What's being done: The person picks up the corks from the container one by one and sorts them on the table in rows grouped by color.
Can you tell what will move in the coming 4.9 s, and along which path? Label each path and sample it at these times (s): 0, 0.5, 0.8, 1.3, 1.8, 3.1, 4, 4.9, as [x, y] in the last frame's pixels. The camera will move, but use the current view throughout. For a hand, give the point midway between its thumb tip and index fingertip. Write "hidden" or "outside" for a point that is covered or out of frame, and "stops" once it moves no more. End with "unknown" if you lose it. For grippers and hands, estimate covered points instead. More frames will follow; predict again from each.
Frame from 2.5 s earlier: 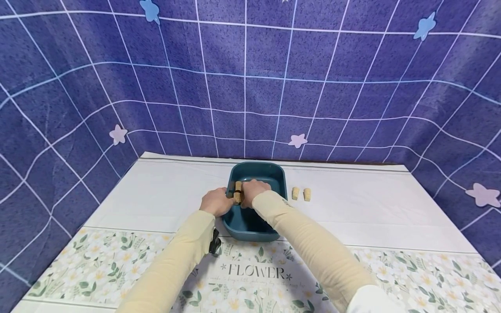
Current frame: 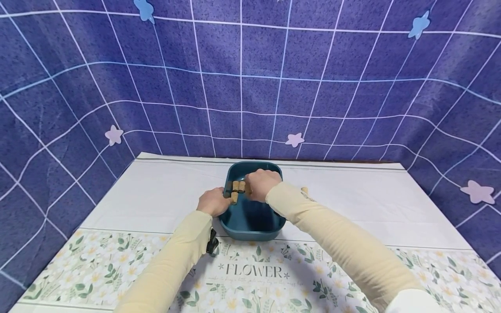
brown cork: [248, 190] [257, 187] [264, 186] [276, 181] [287, 183] [294, 203] [294, 209] [294, 209]
right hand: [243, 194] [252, 194] [258, 192] [271, 187] [283, 187] [289, 208] stops

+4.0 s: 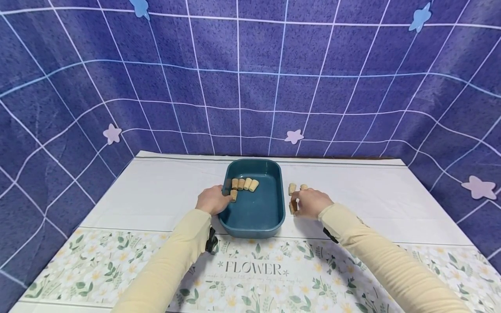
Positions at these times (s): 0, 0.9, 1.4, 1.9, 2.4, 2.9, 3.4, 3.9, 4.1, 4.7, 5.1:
right hand: [289, 210] [288, 208] [291, 204] [294, 195] [283, 187] [271, 185] [256, 186] [245, 187] [242, 188] [232, 188] [229, 189]

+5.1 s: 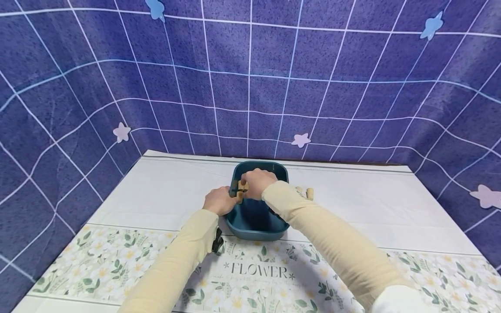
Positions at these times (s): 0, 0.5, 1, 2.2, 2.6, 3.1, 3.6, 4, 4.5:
brown cork: [240, 197] [239, 197] [239, 196] [241, 195] [245, 193] [249, 190] [253, 189] [260, 186] [271, 185]
right hand: [237, 190] [233, 197] [236, 198] [239, 199] [241, 198] [244, 197] [247, 198] [255, 193] [265, 188]

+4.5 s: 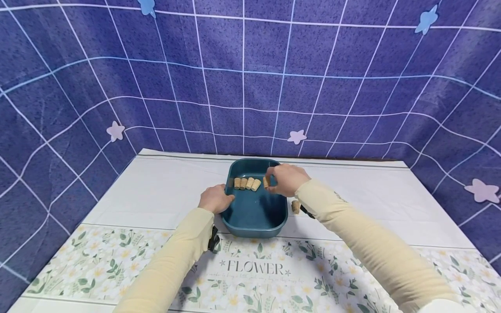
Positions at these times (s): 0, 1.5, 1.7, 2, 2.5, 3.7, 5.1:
brown cork: [266, 183] [303, 192] [307, 196] [310, 200] [310, 207] stops
right hand: [261, 186] [299, 195] [303, 198] [305, 202] [306, 208] [304, 209] [303, 185]

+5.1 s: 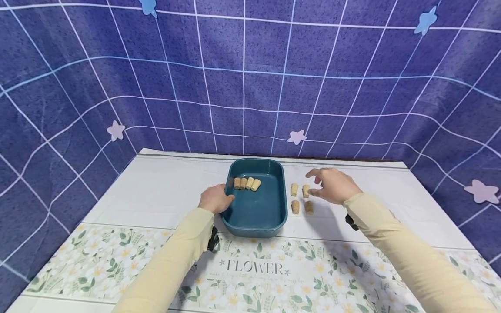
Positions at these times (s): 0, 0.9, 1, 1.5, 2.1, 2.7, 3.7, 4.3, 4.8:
right hand: [303, 185] [276, 176] [272, 175] [261, 173] [250, 173] [244, 175] [249, 185] stops

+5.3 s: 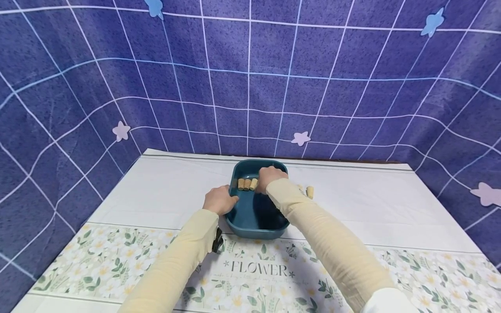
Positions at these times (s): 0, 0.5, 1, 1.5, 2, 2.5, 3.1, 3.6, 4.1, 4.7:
light beige cork: hidden [262, 185] [269, 180] [279, 178] [290, 178] [304, 179] [318, 183] [323, 187] [323, 191] [323, 192]
right hand: [254, 186] [257, 186] [262, 182] [272, 179] [284, 180] [297, 180] [312, 184] [317, 187] stops

